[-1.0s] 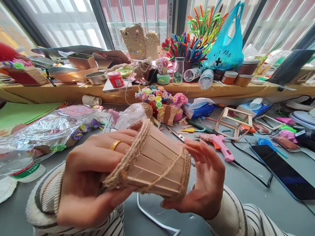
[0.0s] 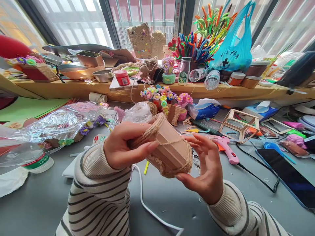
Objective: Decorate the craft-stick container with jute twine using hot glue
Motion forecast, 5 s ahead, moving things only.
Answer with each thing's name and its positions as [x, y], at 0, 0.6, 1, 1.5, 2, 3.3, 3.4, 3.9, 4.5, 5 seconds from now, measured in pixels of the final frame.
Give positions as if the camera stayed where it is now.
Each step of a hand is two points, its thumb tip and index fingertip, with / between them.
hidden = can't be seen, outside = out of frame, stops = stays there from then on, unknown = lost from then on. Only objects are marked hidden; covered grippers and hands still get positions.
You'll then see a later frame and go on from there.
craft-stick container: [165, 147] [168, 144] [167, 141] [174, 163] [173, 164] [173, 167] [172, 167] [171, 166] [172, 166] [173, 164]
jute twine strand: [171, 142] [170, 135] [172, 131] [178, 151] [176, 153] stops
left hand: [159, 146]/[156, 155] [156, 132]/[163, 143] [166, 125]/[165, 138] [171, 141]/[171, 152] [171, 146]/[170, 155] [168, 150]/[162, 164] [167, 148]/[162, 162] [167, 146]/[161, 159] [168, 148]/[166, 156] [169, 158]/[173, 156]
right hand: [175, 176]/[195, 136] [176, 168]/[192, 132] [176, 159]/[182, 136] [182, 175]/[183, 155] [182, 177]/[182, 157] [180, 187]/[183, 159] [179, 186]/[182, 160] [178, 185]/[183, 162] [181, 181]/[183, 158] [184, 177]/[183, 157]

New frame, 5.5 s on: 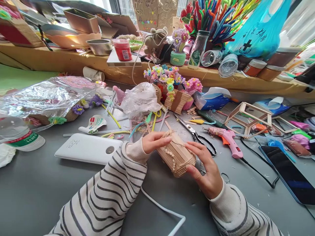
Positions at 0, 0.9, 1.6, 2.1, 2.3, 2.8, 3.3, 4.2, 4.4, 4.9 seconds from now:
left hand: [173, 139]/[176, 144] [173, 139]/[179, 138] [174, 146]/[180, 138] [175, 147]/[181, 140] [176, 147]/[181, 140] [169, 146]/[174, 137] [169, 147]/[174, 140] [169, 147]/[175, 137] [168, 149]/[174, 138] [170, 146]/[174, 141]
right hand: [187, 166]/[185, 147] [188, 151]/[180, 146] [188, 153]/[179, 148] [187, 153]/[178, 147] [185, 152]/[177, 147] [191, 147]/[185, 144] [196, 154]/[188, 150] [179, 173]/[189, 147] stops

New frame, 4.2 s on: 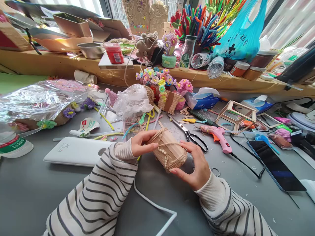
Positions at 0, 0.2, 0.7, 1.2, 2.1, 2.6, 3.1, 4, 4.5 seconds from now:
craft-stick container: [168, 150] [167, 151] [168, 151] [168, 150] [167, 150] [168, 150] [168, 155] [169, 159] [168, 159]
jute twine strand: [170, 144] [170, 146] [171, 145] [172, 146] [172, 146] [172, 138] [171, 142] [166, 144] [165, 146]
left hand: [161, 146]/[167, 137] [160, 148]/[166, 138] [161, 145]/[166, 140] [165, 147]/[166, 141] [165, 146]/[165, 142] [163, 136]/[168, 136] [165, 137]/[167, 142] [164, 144]/[168, 144] [165, 147]/[169, 143]
right hand: [172, 171]/[181, 146] [172, 173]/[182, 147] [172, 172]/[182, 148] [172, 172]/[182, 148] [172, 172]/[181, 146] [177, 164]/[181, 145] [179, 146]/[176, 146] [171, 149]/[169, 149] [170, 151]/[169, 152]

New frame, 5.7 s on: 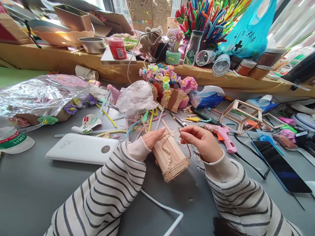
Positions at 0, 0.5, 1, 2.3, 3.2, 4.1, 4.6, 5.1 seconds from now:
craft-stick container: [170, 155] [172, 158] [173, 156] [169, 149] [168, 151] [169, 148] stops
jute twine strand: [184, 139] [172, 145] [170, 145] [172, 140] [172, 143] [171, 143] [174, 146] [173, 144]
left hand: [168, 127]/[170, 141] [168, 141]/[171, 141] [170, 144]/[173, 139] [160, 139]/[164, 131] [155, 138]/[161, 125] [157, 138]/[162, 131] [163, 146]/[170, 137] [163, 143]/[168, 134]
right hand: [182, 134]/[181, 133] [178, 146]/[173, 146] [178, 146]/[173, 146] [190, 144]/[182, 141] [195, 164]/[191, 149] [192, 158]/[185, 140] [185, 160]/[180, 140] [186, 161]/[181, 140]

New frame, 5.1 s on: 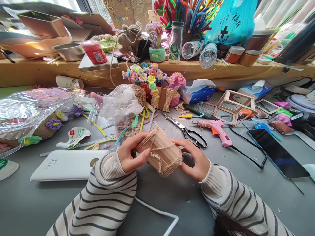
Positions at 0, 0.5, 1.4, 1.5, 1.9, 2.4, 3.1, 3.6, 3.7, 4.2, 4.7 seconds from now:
craft-stick container: [160, 152] [154, 155] [160, 153] [159, 152] [155, 143] [144, 130] [159, 143] stops
pink hot glue gun: [217, 127] [217, 127] [217, 127] [217, 127] [217, 127] [217, 127] [216, 122] [208, 122] [209, 120] [209, 119] [212, 121]
jute twine strand: [163, 148] [157, 145] [164, 143] [163, 141] [160, 132] [146, 117] [164, 131] stops
left hand: [151, 150]/[156, 139] [138, 145]/[145, 130] [150, 144]/[155, 135] [152, 142]/[155, 134] [148, 135]/[150, 126] [136, 127]/[135, 122] [152, 137]/[153, 131] stops
right hand: [179, 163]/[172, 142] [180, 165]/[174, 159] [192, 148]/[183, 140] [196, 139]/[193, 135] [217, 134]/[216, 135] [228, 140]/[232, 141] [210, 128]/[220, 124] [217, 120]/[204, 126] [215, 124]/[205, 125] [215, 129]/[206, 125] [204, 133]/[209, 133]

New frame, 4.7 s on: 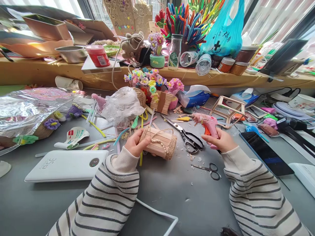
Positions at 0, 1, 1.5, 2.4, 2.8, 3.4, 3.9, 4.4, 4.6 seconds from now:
craft-stick container: [159, 143] [158, 143] [158, 143] [158, 144] [159, 143] [167, 156] stops
pink hot glue gun: [208, 123] [207, 124] [209, 126] [206, 125] [208, 125] [194, 137] [193, 138] stops
jute twine strand: [164, 130] [164, 130] [164, 130] [164, 130] [164, 130] [166, 143] stops
left hand: [153, 136]/[152, 130] [152, 136]/[151, 131] [153, 136]/[151, 130] [152, 136]/[151, 130] [153, 136]/[152, 131] [160, 145]/[161, 140] stops
right hand: [201, 134]/[205, 134] [202, 134]/[202, 136] [200, 133]/[204, 136] [198, 133]/[197, 133] [198, 134]/[202, 137] [193, 144]/[202, 149] [191, 145]/[199, 147] [190, 146]/[197, 142] [189, 146]/[197, 143]

